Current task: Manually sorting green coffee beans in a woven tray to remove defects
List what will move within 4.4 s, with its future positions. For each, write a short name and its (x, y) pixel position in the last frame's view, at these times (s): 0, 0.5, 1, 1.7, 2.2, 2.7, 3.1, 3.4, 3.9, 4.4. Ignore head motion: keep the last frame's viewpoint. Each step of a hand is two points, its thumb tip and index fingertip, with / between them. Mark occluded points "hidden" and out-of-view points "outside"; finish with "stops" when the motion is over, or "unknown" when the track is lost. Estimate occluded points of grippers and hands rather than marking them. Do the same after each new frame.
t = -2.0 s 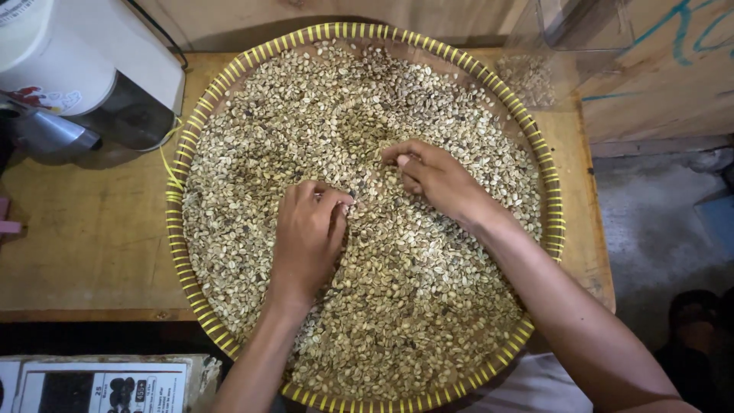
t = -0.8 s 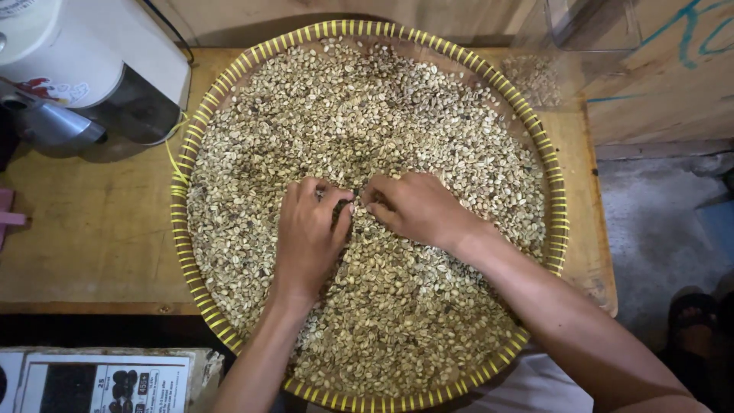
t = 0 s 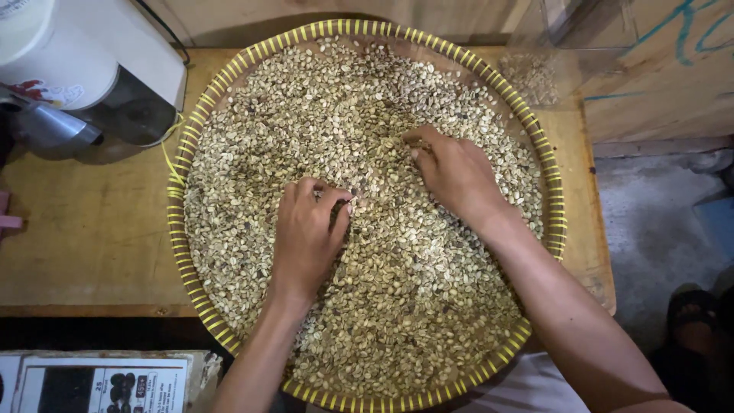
left hand: (346, 208)/(350, 201) (340, 204)/(345, 193) (343, 207)/(343, 191) (362, 215)/(368, 204) (363, 231)/(371, 230) (356, 228)/(375, 217) (356, 228)/(375, 220) (354, 224)/(372, 213) (350, 212)/(361, 203) (351, 212)/(360, 203)
right hand: (415, 164)/(403, 151) (402, 189)/(381, 191) (418, 170)/(414, 161) (389, 204)/(383, 189) (403, 186)/(395, 177) (394, 197)/(379, 191) (393, 203)/(381, 202) (397, 179)/(392, 177) (425, 145)/(417, 166) (420, 146)/(426, 180)

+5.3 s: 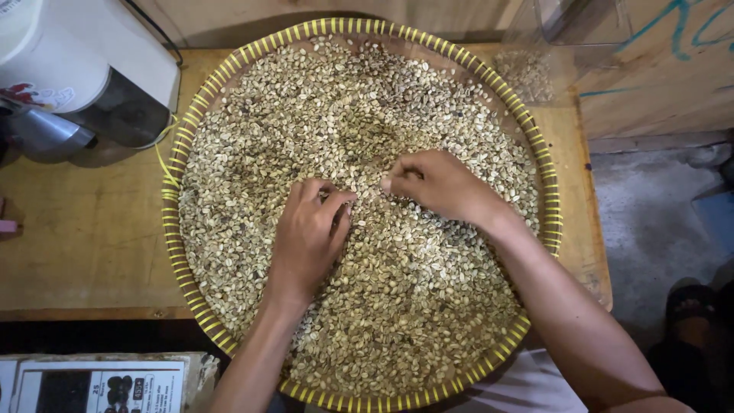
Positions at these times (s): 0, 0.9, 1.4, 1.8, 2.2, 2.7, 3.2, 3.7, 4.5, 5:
right hand: (385, 181)/(386, 192) (372, 229)/(362, 223) (389, 167)/(389, 191) (403, 147)/(402, 171) (440, 146)/(456, 158) (383, 221)/(400, 220) (400, 182)/(406, 182) (396, 182)/(381, 170) (415, 173)/(394, 152) (372, 195)/(360, 187)

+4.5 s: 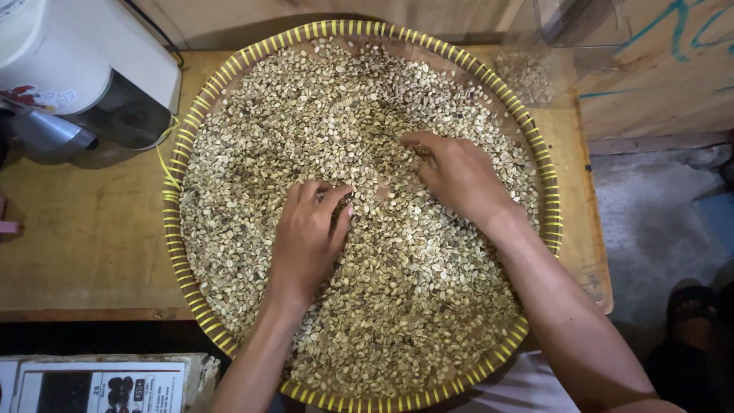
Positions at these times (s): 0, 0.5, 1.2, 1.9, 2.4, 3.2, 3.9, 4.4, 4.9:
left hand: (349, 215)/(350, 196) (348, 212)/(350, 196) (350, 215)/(349, 197) (349, 209)/(349, 196) (350, 213)/(350, 198) (325, 196)/(320, 175) (328, 198)/(325, 172) (309, 206)/(322, 175) (306, 201)/(323, 178)
right hand: (415, 174)/(394, 152) (372, 196)/(359, 188) (377, 183)/(368, 190) (383, 177)/(371, 188) (383, 168)/(381, 173) (399, 189)/(372, 189) (379, 190)/(355, 168) (395, 183)/(366, 179) (388, 194)/(358, 199)

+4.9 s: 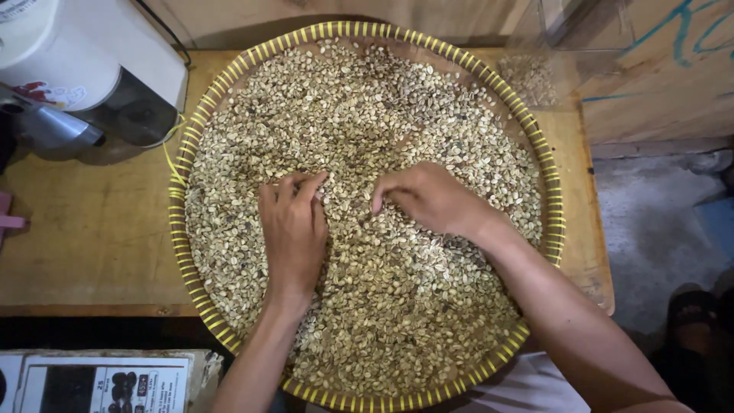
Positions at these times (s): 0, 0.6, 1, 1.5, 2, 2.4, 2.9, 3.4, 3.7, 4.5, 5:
left hand: (311, 201)/(327, 178) (363, 229)/(364, 241) (294, 194)/(314, 181) (302, 199)/(323, 178) (309, 194)/(326, 175) (321, 199)/(327, 180) (322, 197)/(328, 180) (326, 194)/(333, 177) (341, 203)/(348, 191) (339, 202)/(345, 193) (337, 203)/(342, 192)
right hand: (392, 195)/(362, 199) (401, 170)/(383, 172) (386, 181)/(364, 170) (383, 209)/(355, 208) (395, 216)/(373, 226) (409, 200)/(390, 213) (439, 129)/(416, 128) (443, 125)/(417, 124) (390, 181)/(394, 189) (382, 210)/(376, 204) (399, 207)/(385, 209)

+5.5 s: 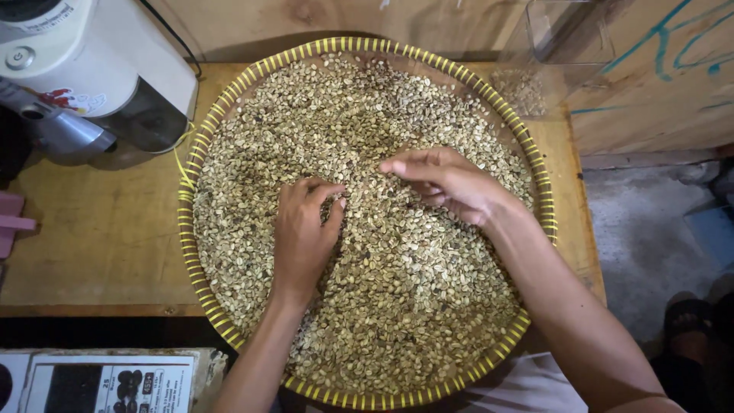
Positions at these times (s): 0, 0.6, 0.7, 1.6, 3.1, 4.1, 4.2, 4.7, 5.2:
left hand: (339, 202)/(344, 192) (343, 208)/(345, 194) (344, 206)/(346, 193) (374, 218)/(372, 210) (396, 339)/(387, 241) (368, 299)/(347, 228) (349, 263)/(339, 226) (384, 308)/(376, 282) (383, 316)/(380, 313)
right hand: (399, 170)/(385, 178) (430, 122)/(386, 136) (426, 129)/(385, 141) (435, 260)/(428, 244) (422, 258)/(443, 278) (373, 226)/(413, 239) (397, 224)/(436, 233) (406, 317)/(441, 314) (432, 261)/(449, 284)

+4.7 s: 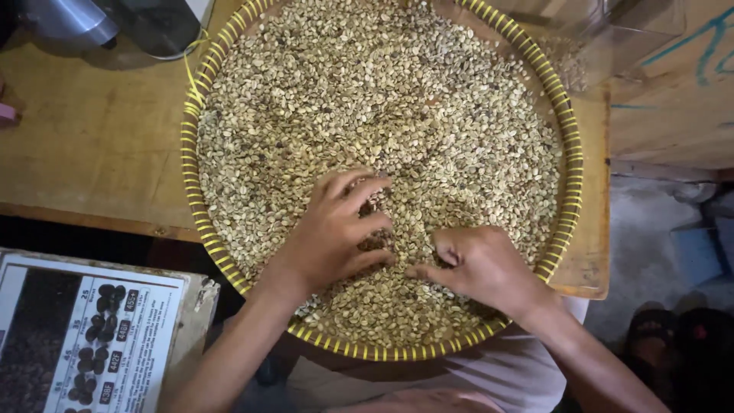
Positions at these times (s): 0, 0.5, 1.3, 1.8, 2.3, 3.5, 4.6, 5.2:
small handful of defective coffee beans: hidden hidden hidden hidden (439, 232) (508, 192) hidden hidden
left hand: (394, 258)/(389, 231) (393, 265)/(390, 263) (398, 264)/(402, 257) (405, 247)/(395, 245) (391, 218)/(383, 216) (375, 187)/(369, 162) (392, 203)/(387, 172) (390, 201)/(385, 173)
right hand: (415, 271)/(453, 272) (453, 216)/(466, 243) (465, 192)/(485, 220) (466, 183)/(483, 212) (435, 190)/(431, 200) (510, 149)/(495, 129) outside outside

